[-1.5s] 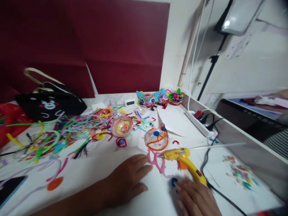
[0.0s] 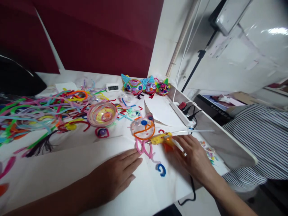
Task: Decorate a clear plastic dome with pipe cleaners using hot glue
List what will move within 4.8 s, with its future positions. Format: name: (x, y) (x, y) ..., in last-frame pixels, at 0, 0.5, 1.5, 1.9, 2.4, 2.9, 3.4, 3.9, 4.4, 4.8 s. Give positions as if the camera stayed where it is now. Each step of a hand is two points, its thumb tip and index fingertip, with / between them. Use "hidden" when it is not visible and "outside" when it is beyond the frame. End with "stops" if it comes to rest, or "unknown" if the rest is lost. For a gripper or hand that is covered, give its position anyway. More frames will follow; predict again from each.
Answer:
clear plastic dome with orange pipe cleaner trim: (143, 127) (139, 128) (131, 119) (133, 117) stops
pink pipe cleaner loop: (139, 146) (139, 146) (139, 146) (139, 146) (139, 146) (137, 148) (133, 144) (124, 125) (125, 130) (135, 122)
left hand: (132, 174)/(144, 161) (135, 177)/(143, 164) (134, 180)/(142, 175) (124, 154)/(128, 151) (133, 145)/(140, 141) (139, 140)/(138, 144) (131, 142)/(126, 148) (123, 124)/(120, 133) (121, 130)/(116, 136) (122, 124)/(118, 131)
right hand: (174, 147)/(171, 140) (139, 139)/(132, 118) (129, 125)/(125, 108) (144, 142)/(139, 137) (161, 156)/(155, 152) (147, 160)/(148, 161) (160, 146)/(154, 145) (148, 130)/(142, 125) (131, 136)/(134, 129) (138, 123)/(144, 126)

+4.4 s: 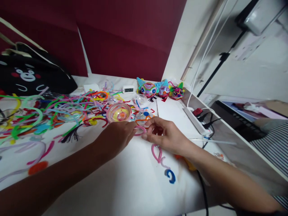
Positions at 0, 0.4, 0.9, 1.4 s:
pink pipe cleaner loop: (140, 130) (148, 123) (156, 109) (154, 110)
left hand: (135, 129)/(130, 134) (137, 124)/(132, 130) (145, 124)/(145, 108) (147, 124)/(146, 105)
right hand: (145, 136)/(147, 130) (152, 124)/(157, 128) (158, 108)/(163, 111) (155, 109)/(160, 112)

